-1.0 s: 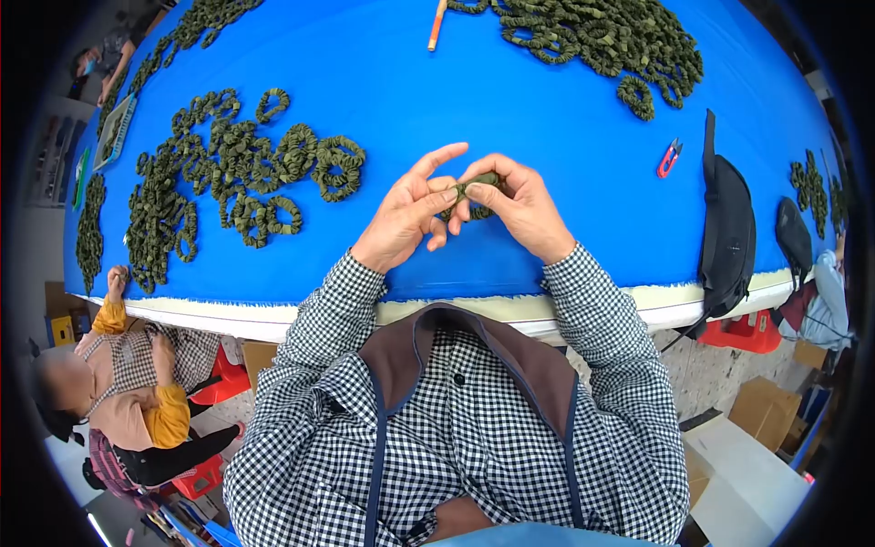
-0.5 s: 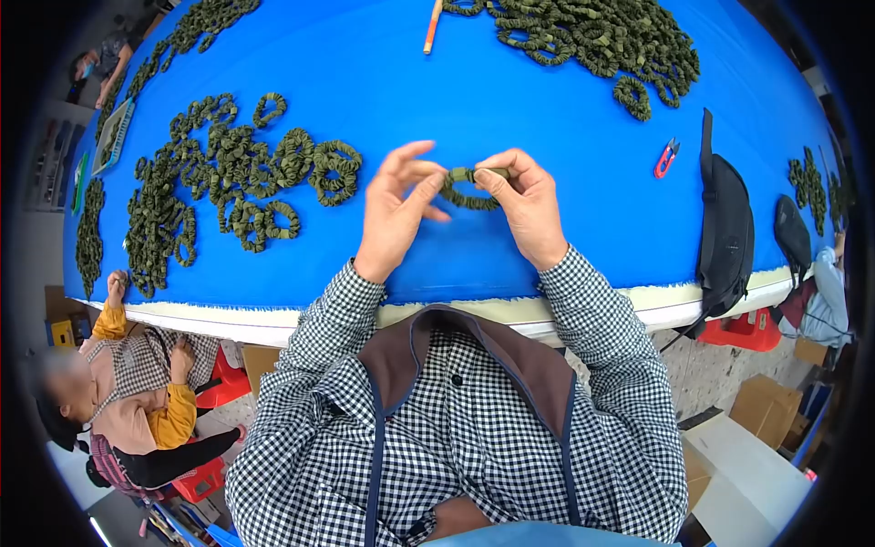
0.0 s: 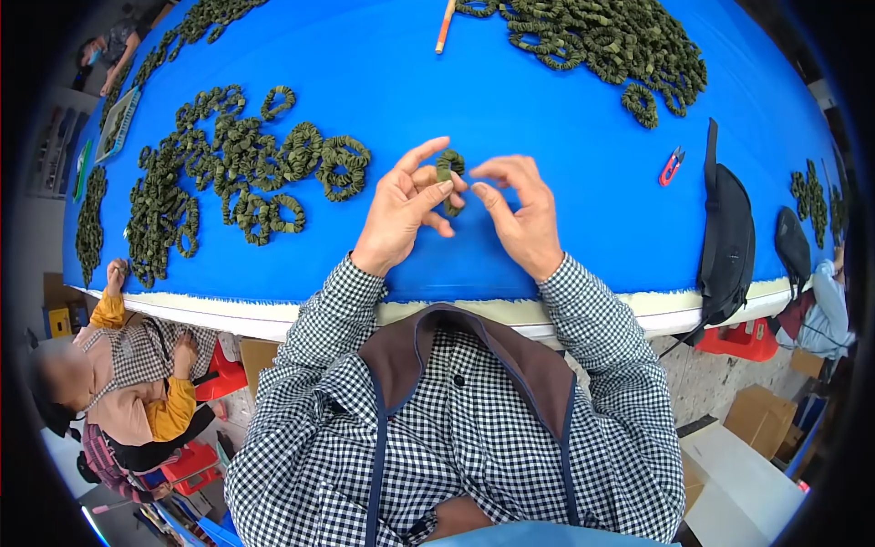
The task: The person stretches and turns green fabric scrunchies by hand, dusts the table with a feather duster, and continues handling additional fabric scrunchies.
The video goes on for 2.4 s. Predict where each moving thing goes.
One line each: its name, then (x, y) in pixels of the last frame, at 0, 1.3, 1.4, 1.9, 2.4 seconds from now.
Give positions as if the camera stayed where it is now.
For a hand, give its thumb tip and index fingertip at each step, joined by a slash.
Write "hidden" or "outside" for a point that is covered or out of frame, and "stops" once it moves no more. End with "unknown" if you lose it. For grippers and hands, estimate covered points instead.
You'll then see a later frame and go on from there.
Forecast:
green fabric scrunchie: (451, 182) (467, 202) (472, 203) (477, 197) (475, 210)
left hand: (451, 182)/(443, 141) (468, 200)/(465, 171) (461, 197)/(463, 182) (460, 180)/(467, 194) (460, 180)/(467, 195)
right hand: (473, 191)/(470, 172) (480, 182)/(484, 181) (483, 177)/(486, 176) (494, 162)/(497, 162) (479, 185)/(481, 186)

